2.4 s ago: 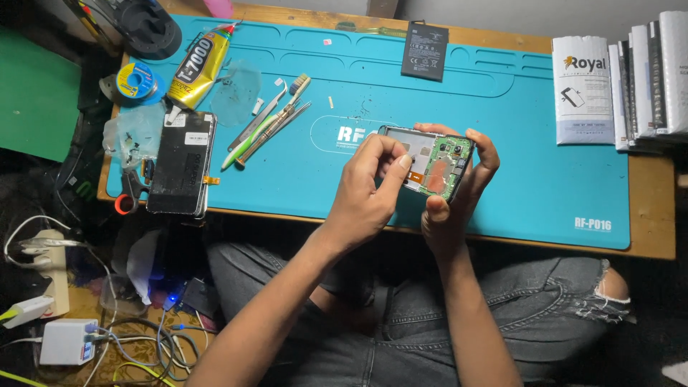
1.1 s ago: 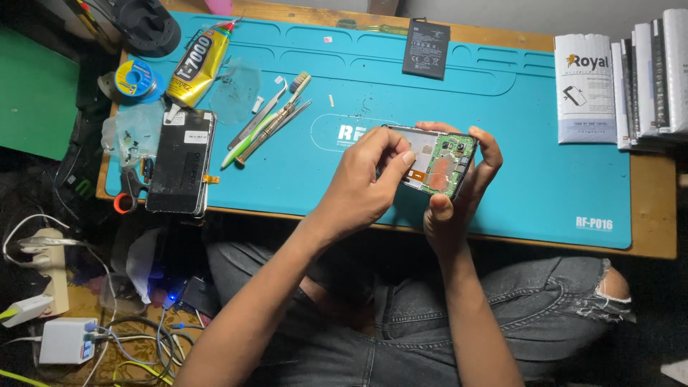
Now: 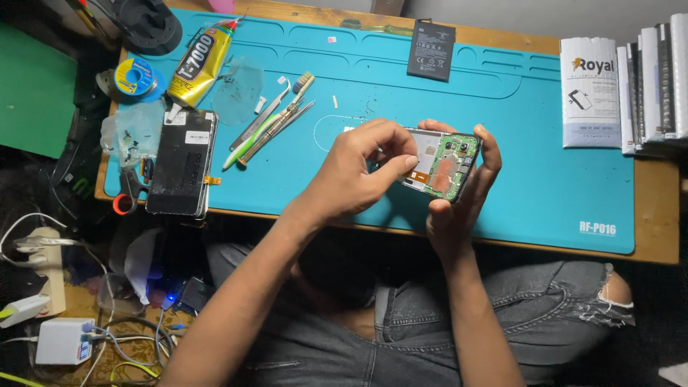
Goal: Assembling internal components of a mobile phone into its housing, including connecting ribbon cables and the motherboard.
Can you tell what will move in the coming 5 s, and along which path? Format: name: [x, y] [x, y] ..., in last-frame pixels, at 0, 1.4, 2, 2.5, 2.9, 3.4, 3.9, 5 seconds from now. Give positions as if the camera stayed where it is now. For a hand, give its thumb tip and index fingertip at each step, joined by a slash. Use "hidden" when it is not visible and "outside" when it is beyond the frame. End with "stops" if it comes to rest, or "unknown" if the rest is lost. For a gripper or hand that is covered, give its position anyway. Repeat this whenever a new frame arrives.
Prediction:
open phone housing with green motherboard: [433, 163] [440, 163] [431, 154] [421, 151] [409, 154] [408, 154] [409, 155] [436, 160]
left hand: [409, 160]/[413, 156] [418, 152]/[416, 155] [286, 162]/[284, 152] [104, 161]/[96, 169] [100, 154]/[92, 152] [102, 154]/[85, 150] [118, 153]/[119, 144] [88, 136]/[103, 146]
right hand: [430, 212]/[473, 130] [426, 211]/[473, 127] [481, 198]/[490, 114] [463, 186]/[458, 113] [449, 176]/[437, 117] [445, 172]/[436, 115] [447, 188]/[440, 117] [494, 182]/[484, 103]

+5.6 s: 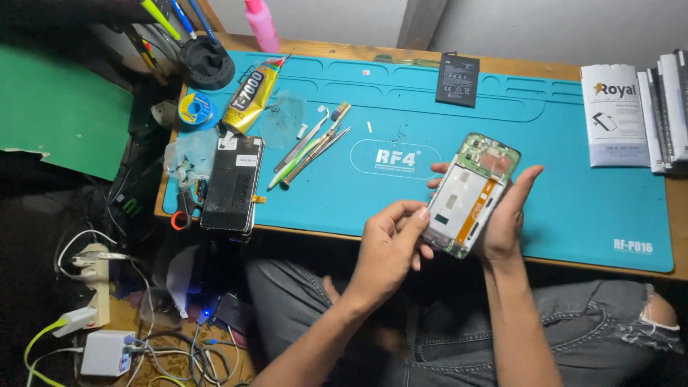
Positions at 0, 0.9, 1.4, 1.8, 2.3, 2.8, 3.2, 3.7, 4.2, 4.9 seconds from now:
open phone housing with green motherboard: [471, 195] [472, 157] [470, 160] [462, 148] [437, 141] [433, 140] [430, 140] [429, 141] [435, 142] [426, 141]
curved metal tweezers: [301, 140] [301, 140] [363, 161] [428, 183] [432, 185] [435, 187] [432, 187] [429, 186] [421, 189] [425, 182]
left hand: [422, 212]/[433, 211] [301, 135]/[299, 127] [330, 114]/[325, 112] [441, 181]/[438, 177] [439, 183]/[434, 181] [443, 186]/[438, 184] [441, 186]/[437, 185] [441, 180]/[435, 183] [438, 180]/[432, 186] [443, 173]/[439, 173]
right hand: [544, 170]/[466, 149] [464, 194]/[480, 133] [463, 199]/[484, 136] [459, 190]/[480, 134] [457, 186]/[454, 141] [456, 188]/[452, 146] [456, 185]/[451, 145] [456, 186]/[451, 149] [457, 182]/[451, 145] [453, 178]/[443, 147]

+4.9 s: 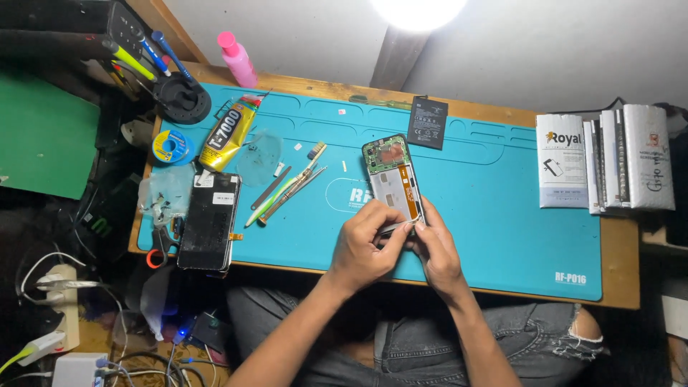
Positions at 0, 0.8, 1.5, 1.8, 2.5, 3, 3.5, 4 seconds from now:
curved metal tweezers: [393, 227] [392, 227] [389, 222] [387, 224] [392, 222] [377, 217] [407, 209] [413, 206]
left hand: [409, 225]/[405, 225] [407, 223]/[401, 225] [404, 215]/[400, 219] [404, 217]/[397, 221] [404, 216]/[401, 220] [391, 207]/[388, 211] [423, 211]/[419, 204] [417, 209]/[417, 204]
right hand: [419, 224]/[411, 188] [419, 222]/[409, 191] [416, 220]/[406, 192] [418, 216]/[407, 187] [418, 217]/[405, 191] [426, 211]/[415, 185] [414, 223]/[411, 190] [411, 225]/[404, 197]

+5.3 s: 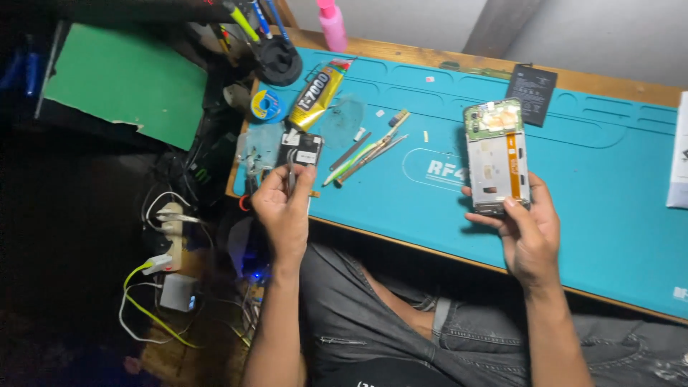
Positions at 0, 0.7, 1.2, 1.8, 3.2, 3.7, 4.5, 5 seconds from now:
curved metal tweezers: [290, 174] [234, 155] [230, 157] [222, 159] [476, 209] [480, 197] stops
left hand: [314, 168]/[308, 173] [246, 157]/[247, 151] [239, 154]/[244, 158] [237, 160]/[239, 155] [482, 213]/[495, 198] [491, 199]/[482, 198] [488, 194]/[479, 194] [490, 193]/[481, 197]

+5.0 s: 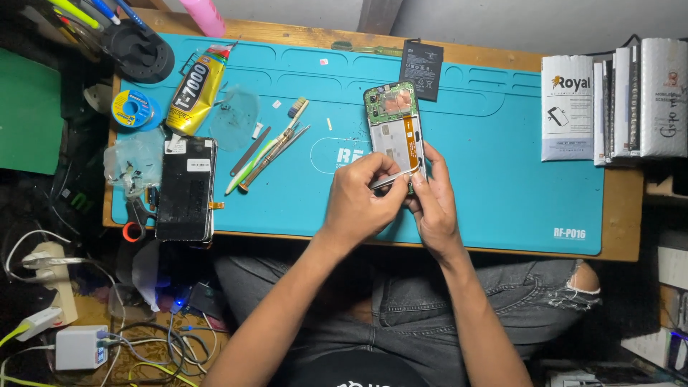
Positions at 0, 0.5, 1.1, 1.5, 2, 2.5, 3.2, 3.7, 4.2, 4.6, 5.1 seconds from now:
open phone housing with green motherboard: [396, 137] [396, 137] [400, 135] [402, 134] [399, 135] [387, 143] [407, 135] [453, 109] [456, 120] [433, 128] [422, 126]
curved metal tweezers: [392, 178] [392, 181] [394, 182] [395, 181] [398, 181] [393, 179] [382, 175] [390, 175] [399, 174] [406, 174] [423, 165]
left hand: [403, 177]/[395, 182] [403, 181]/[396, 185] [406, 182]/[398, 185] [406, 183]/[400, 186] [410, 181]/[399, 184] [406, 179]/[393, 183] [402, 170]/[393, 176] [377, 229]/[338, 185] unknown
right hand: [422, 176]/[422, 145] [425, 176]/[423, 145] [425, 176]/[427, 144] [426, 176]/[428, 142] [427, 176]/[427, 144] [425, 174]/[417, 145] [433, 169]/[426, 140] [474, 145]/[467, 109] [470, 158]/[466, 100] [461, 157]/[453, 112] [453, 160]/[445, 118]

